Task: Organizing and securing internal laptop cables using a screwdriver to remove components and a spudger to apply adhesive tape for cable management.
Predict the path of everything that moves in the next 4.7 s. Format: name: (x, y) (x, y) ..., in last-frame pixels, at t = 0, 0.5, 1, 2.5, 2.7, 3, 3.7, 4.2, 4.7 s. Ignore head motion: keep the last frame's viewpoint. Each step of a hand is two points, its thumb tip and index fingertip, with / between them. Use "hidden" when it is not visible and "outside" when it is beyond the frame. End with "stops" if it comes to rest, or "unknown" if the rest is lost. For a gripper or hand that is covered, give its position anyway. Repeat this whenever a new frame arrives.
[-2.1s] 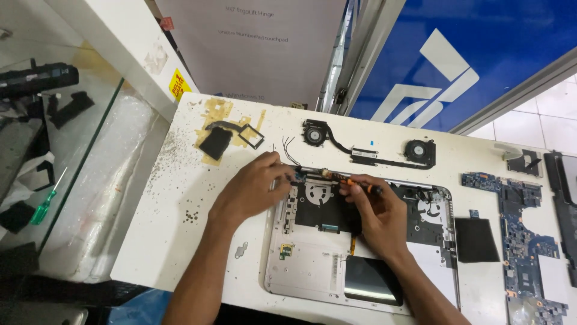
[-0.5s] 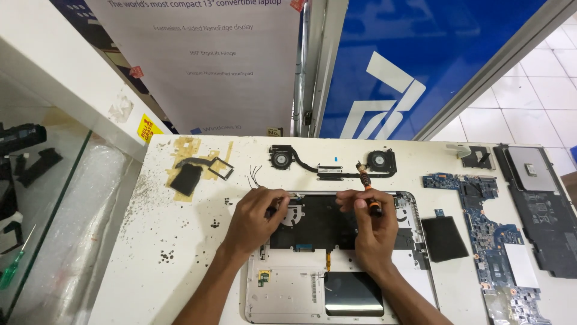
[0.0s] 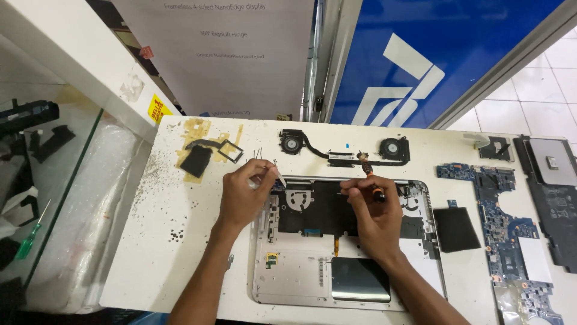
orange and black screwdriver: (371, 176) (328, 182) (296, 171) (315, 156) (319, 155) (319, 151) (301, 161) (299, 167) (295, 169)
small circuit board with white ribbon cable: (280, 179) (278, 187) (276, 184) (290, 176) (293, 174) (300, 171) (294, 180) (284, 182) (282, 182)
left hand: (277, 171)/(275, 170) (281, 178)/(280, 179) (272, 177)/(271, 176) (288, 183)/(287, 174) (288, 177)/(288, 168) (284, 174)/(287, 168) (284, 181)/(284, 178) (282, 186)/(279, 179) (273, 187)/(268, 184)
right hand: (354, 190)/(360, 186) (308, 206)/(319, 192) (286, 191)/(288, 184) (297, 171)/(313, 168) (303, 170)/(319, 166) (301, 172)/(318, 165) (287, 184)/(294, 176) (289, 191)/(293, 187) (289, 192)/(294, 188)

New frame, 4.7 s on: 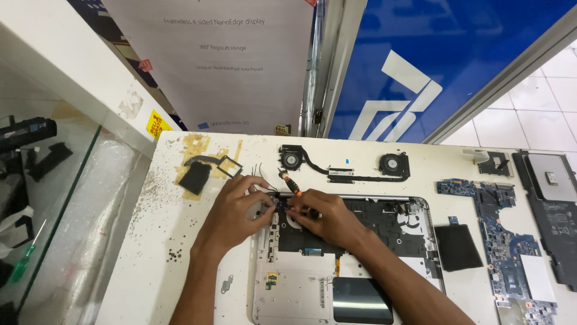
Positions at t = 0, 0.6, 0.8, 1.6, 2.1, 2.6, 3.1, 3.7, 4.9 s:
orange and black screwdriver: (296, 190) (293, 185) (292, 185) (288, 189) (287, 190) (286, 191) (290, 190) (286, 195) (304, 182)
left hand: (274, 209)/(269, 205) (262, 209)/(265, 197) (261, 208)/(265, 198) (262, 209)/(262, 200) (262, 209)/(263, 200) (265, 209)/(266, 205) (271, 207)/(271, 206) (263, 209)/(275, 210) (284, 202)/(270, 199)
right hand: (290, 214)/(295, 211) (284, 209)/(291, 206) (282, 210)/(292, 207) (287, 212)/(285, 208) (286, 210)/(285, 208) (285, 210)/(283, 208) (286, 214)/(289, 211) (292, 218)/(289, 215) (296, 206)/(295, 199)

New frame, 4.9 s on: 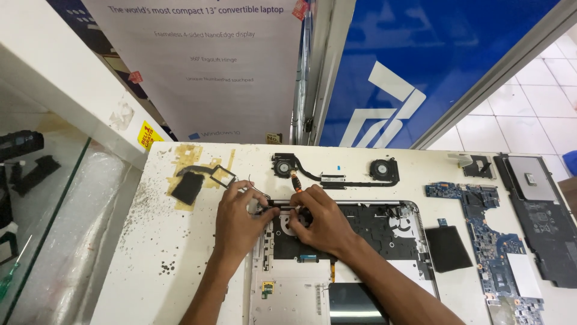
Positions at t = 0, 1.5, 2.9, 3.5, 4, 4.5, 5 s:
orange and black screwdriver: (298, 188) (295, 191) (296, 189) (286, 194) (291, 193) (299, 188) (312, 183)
small circuit board with white ribbon cable: (281, 207) (277, 207) (280, 208) (275, 209) (278, 205) (289, 208) (265, 207)
left hand: (278, 208)/(265, 206) (265, 214)/(242, 184) (261, 209)/(245, 181) (280, 217)/(274, 205) (278, 214)/(273, 212) (288, 217)/(285, 211) (271, 208)/(270, 206)
right hand: (291, 212)/(289, 205) (287, 213)/(287, 206) (292, 214)/(287, 206) (282, 216)/(286, 210) (282, 210)/(289, 208) (293, 205)/(296, 204) (319, 203)/(306, 191)

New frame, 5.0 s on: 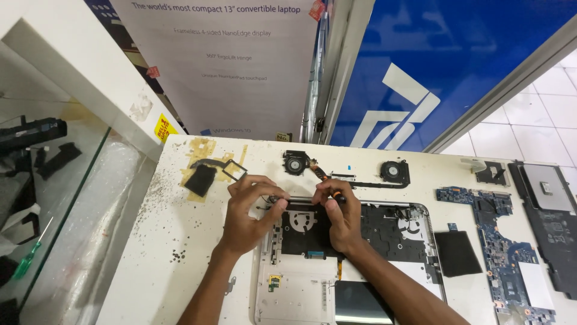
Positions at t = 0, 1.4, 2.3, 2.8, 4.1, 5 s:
orange and black screwdriver: (325, 179) (312, 189) (381, 208) (496, 289) hidden (469, 302)
small circuit board with white ribbon cable: (278, 200) (171, 235) (288, 184) (305, 208) (293, 206) (293, 207)
black square foam pad: (457, 253) (457, 253) (457, 253) (457, 253) (456, 246) (468, 245)
left hand: (284, 201)/(283, 199) (172, 234)/(175, 230) (296, 195)/(299, 192) (319, 212)/(321, 211) (308, 207)/(310, 206) (308, 205)/(310, 205)
right hand: (331, 198)/(318, 187) (308, 194)/(305, 195) (401, 223)/(383, 218) (494, 290)/(501, 290) (448, 249)/(479, 236) (476, 250)/(491, 245)

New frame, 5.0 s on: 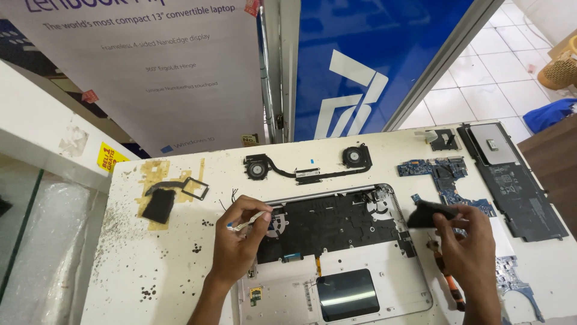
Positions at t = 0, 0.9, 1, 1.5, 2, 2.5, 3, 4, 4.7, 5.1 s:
small circuit board with white ribbon cable: (252, 218) (286, 198) (289, 201) (290, 189) (293, 191) (294, 199) (306, 213) (328, 240) (295, 199) (273, 194)
black square foam pad: (431, 215) (343, 219) (302, 231) (300, 223) (310, 225) (318, 213) (311, 226) (379, 180) (351, 188) (319, 215)
left hand: (267, 214)/(270, 212) (278, 215)/(285, 198) (279, 219)/(283, 199) (283, 226)/(284, 196) (292, 227)/(290, 202) (298, 231)/(292, 203) (290, 227)/(290, 222) (313, 233)/(314, 229) (283, 213)/(291, 201) (278, 205)/(265, 201)
right hand: (438, 219)/(450, 211) (348, 227)/(345, 214) (313, 242)/(303, 227) (293, 231)/(289, 211) (305, 234)/(299, 212) (315, 215)/(307, 199) (313, 228)/(296, 218) (373, 179)/(372, 175) (343, 191)/(337, 185) (306, 225)/(303, 212)

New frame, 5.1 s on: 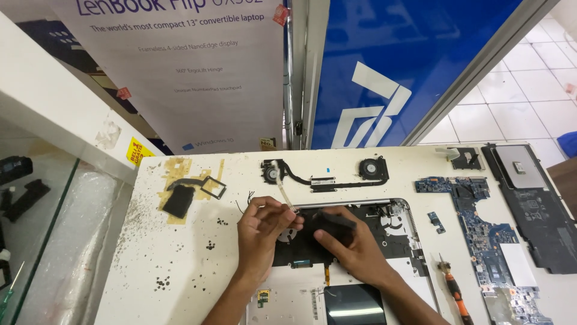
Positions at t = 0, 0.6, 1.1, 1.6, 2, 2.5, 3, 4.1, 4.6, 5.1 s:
small circuit board with white ribbon cable: (288, 201) (296, 212) (288, 209) (292, 210) (309, 214) (299, 230) (295, 233) (290, 231) (287, 232) (291, 228)
black square foam pad: (332, 226) (340, 224) (345, 221) (334, 230) (352, 221) (340, 230) (338, 224) (345, 237) (340, 252) (336, 241)
left hand: (292, 212)/(280, 207) (300, 220)/(296, 198) (312, 227)/(313, 225) (311, 229)/(310, 235) (319, 242)/(308, 244) (317, 239)/(318, 227) (313, 237)/(310, 226) (311, 230)/(312, 217) (308, 229)/(307, 224) (311, 232)/(316, 220)
right hand: (318, 234)/(316, 221) (319, 228)/(315, 222) (325, 226)/(333, 211) (321, 231)/(321, 229) (337, 218)/(335, 227) (328, 230)/(331, 235) (328, 222)/(331, 212) (334, 227)/(327, 219) (326, 247)/(322, 240) (339, 231)/(322, 225)

